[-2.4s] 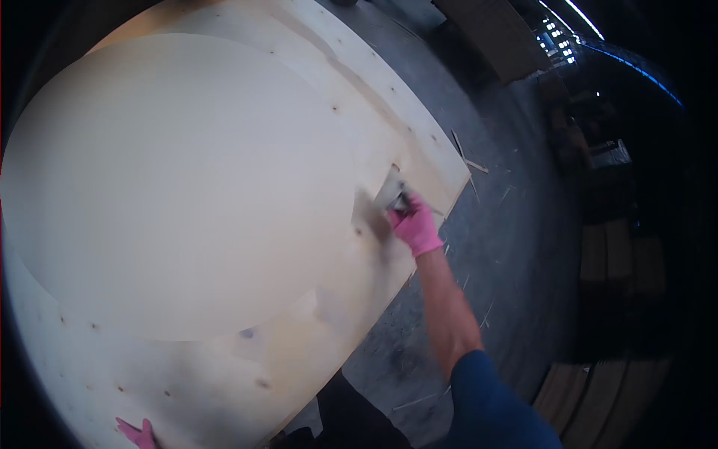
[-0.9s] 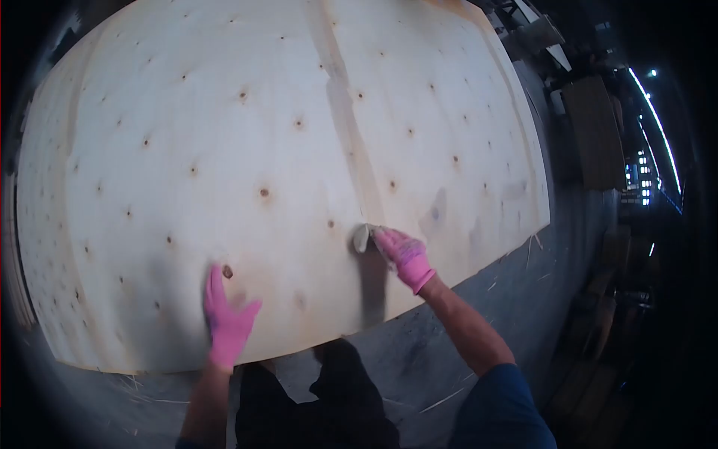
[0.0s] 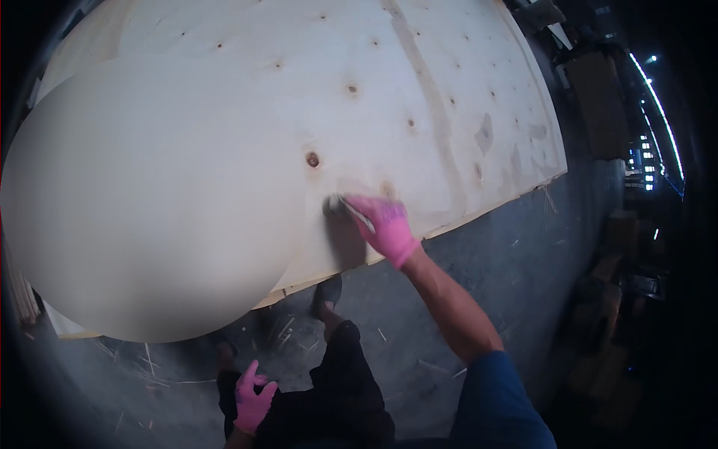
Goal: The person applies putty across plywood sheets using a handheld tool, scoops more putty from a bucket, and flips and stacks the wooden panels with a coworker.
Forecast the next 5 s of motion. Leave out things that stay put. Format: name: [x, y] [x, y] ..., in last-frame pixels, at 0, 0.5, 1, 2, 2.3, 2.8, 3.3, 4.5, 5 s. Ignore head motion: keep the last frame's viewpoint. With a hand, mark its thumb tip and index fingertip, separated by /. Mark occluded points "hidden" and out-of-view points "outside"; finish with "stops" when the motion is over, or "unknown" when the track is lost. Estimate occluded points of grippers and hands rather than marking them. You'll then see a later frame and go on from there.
metal putty scraper: [340, 204] [300, 212] [221, 215] [105, 72] [91, 99] [102, 234] [98, 322] [60, 312] [53, 325]
left hand: [276, 390]/[258, 366] [227, 406]/[212, 386] [231, 404]/[216, 385] [64, 244]/[45, 233] [65, 244]/[46, 233] [68, 336]/[58, 316] [97, 387]/[94, 373] [68, 376]/[66, 365] [56, 370]/[54, 361]
right hand: [359, 220]/[352, 203] [310, 205]/[307, 202] [236, 227]/[230, 212] [106, 65]/[109, 68] [91, 99]/[95, 96] [107, 238]/[98, 222] [106, 335]/[97, 320] [63, 323]/[60, 313] [55, 330]/[50, 320]

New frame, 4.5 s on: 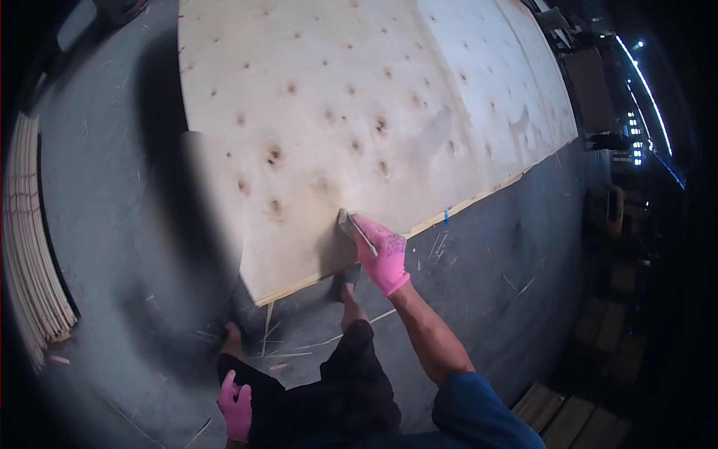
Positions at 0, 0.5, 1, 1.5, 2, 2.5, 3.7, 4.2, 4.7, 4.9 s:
metal putty scraper: [350, 223] [278, 276] [221, 183] [226, 297] [314, 242] [294, 171] hidden hidden outside outside
left hand: [247, 389]/[233, 372] [186, 399]/[174, 383] [198, 407]/[187, 394] [141, 386]/[135, 369] [101, 318]/[98, 302] [69, 235]/[72, 222] unknown
right hand: [362, 240]/[358, 223] [290, 282]/[281, 264] [221, 190]/[217, 181] [236, 307]/[237, 289] [322, 253]/[325, 242] [310, 176]/[310, 170] unknown

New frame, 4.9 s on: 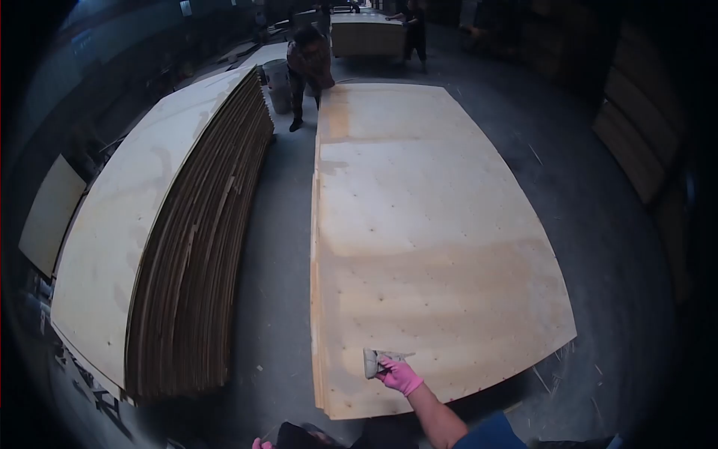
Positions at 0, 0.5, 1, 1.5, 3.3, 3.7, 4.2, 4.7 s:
metal putty scraper: [376, 361] outside outside hidden hidden hidden hidden hidden
large knotty plywood sheet: [421, 224] [421, 224] [421, 224] [421, 224] [250, 192] [94, 242] [45, 299] [73, 290]
left hand: [269, 444]/[263, 440] [223, 340]/[226, 333] [244, 358]/[244, 357] [296, 390]/[294, 385] [232, 378]/[242, 383] [200, 376]/[217, 381] [139, 403]/[152, 400] [80, 375]/[84, 379]
right hand: [373, 373]/[371, 364] outside outside [390, 433]/[383, 428] [246, 288]/[255, 266] unknown

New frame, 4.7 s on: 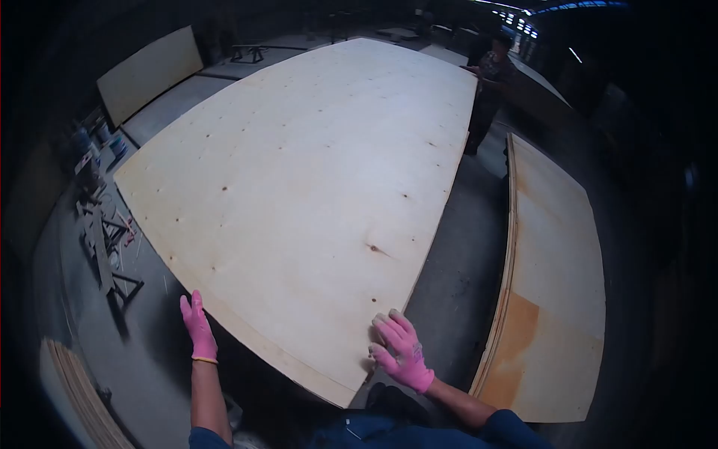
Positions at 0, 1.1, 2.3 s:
large knotty plywood sheet: [320, 180] [344, 233] [344, 233]
left hand: [196, 296]/[186, 296] [267, 349]/[284, 339] outside
right hand: [376, 348]/[380, 322] outside outside

